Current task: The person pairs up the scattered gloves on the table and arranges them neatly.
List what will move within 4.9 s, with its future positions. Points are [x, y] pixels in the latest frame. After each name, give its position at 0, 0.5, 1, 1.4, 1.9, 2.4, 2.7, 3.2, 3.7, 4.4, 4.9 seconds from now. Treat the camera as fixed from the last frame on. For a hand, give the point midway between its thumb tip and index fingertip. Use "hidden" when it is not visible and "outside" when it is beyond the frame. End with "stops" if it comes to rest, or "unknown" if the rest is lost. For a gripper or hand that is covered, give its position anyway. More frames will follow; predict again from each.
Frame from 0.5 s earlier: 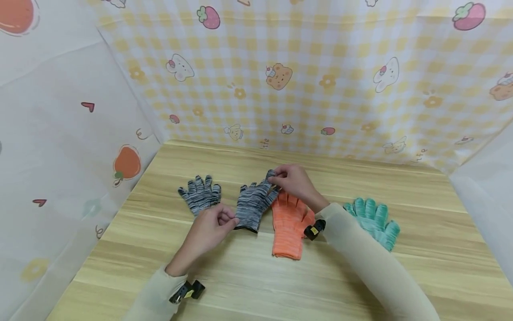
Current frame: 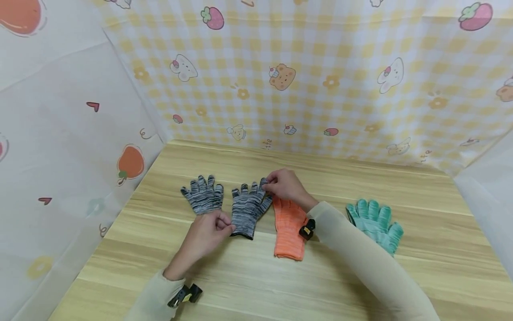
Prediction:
gray striped knit glove: [248, 210] [247, 213] [248, 210] [253, 212] [259, 215] [264, 218] stops
orange knit gloves: [290, 226] [290, 226] [292, 227] [307, 230] [315, 231] [316, 225] stops
left hand: [229, 229] [227, 233] [230, 236] [232, 237] [237, 238] [244, 240] [246, 239] [247, 238] [228, 227] [189, 190] [186, 183]
right hand: [263, 189] [259, 190] [274, 208] [285, 210] [291, 206] [278, 191] [276, 190] [276, 190] [269, 184] [236, 204] [222, 215]

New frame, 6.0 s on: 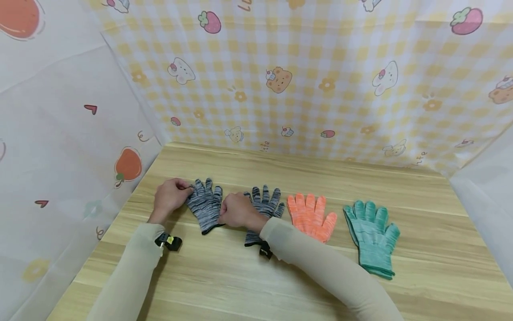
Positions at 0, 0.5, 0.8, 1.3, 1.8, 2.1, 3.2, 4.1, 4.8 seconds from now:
gray striped knit glove: [206, 205] [206, 204] [207, 203] [211, 201] [218, 197] [224, 196] [257, 204] [263, 211] [263, 213]
left hand: [186, 189] [185, 189] [185, 187] [187, 184] [194, 177] [200, 175] [239, 173] [256, 179] [253, 184]
right hand: [216, 224] [218, 215] [219, 212] [222, 209] [231, 207] [237, 207] [262, 220] [264, 233] [264, 233]

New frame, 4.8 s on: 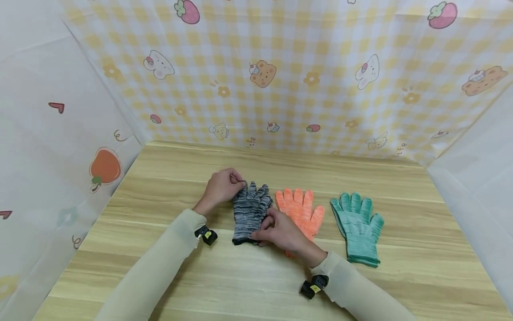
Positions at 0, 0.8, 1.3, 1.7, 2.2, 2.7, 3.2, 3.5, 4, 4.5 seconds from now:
left hand: [240, 182] [236, 188] [230, 224] [233, 233] [233, 239] stops
right hand: [253, 231] [266, 216] [266, 198] [264, 201] [266, 204] [269, 204] [259, 191] [260, 191] [265, 189] [248, 184]

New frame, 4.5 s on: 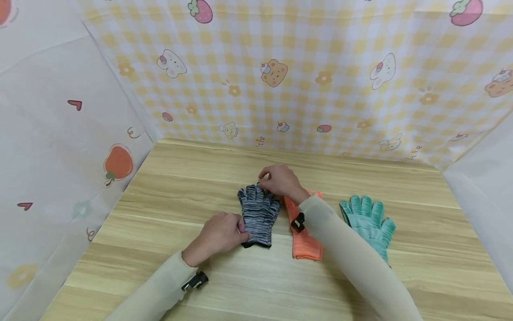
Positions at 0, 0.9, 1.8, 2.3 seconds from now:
right hand: [257, 183] [251, 186] [240, 196] [240, 198]

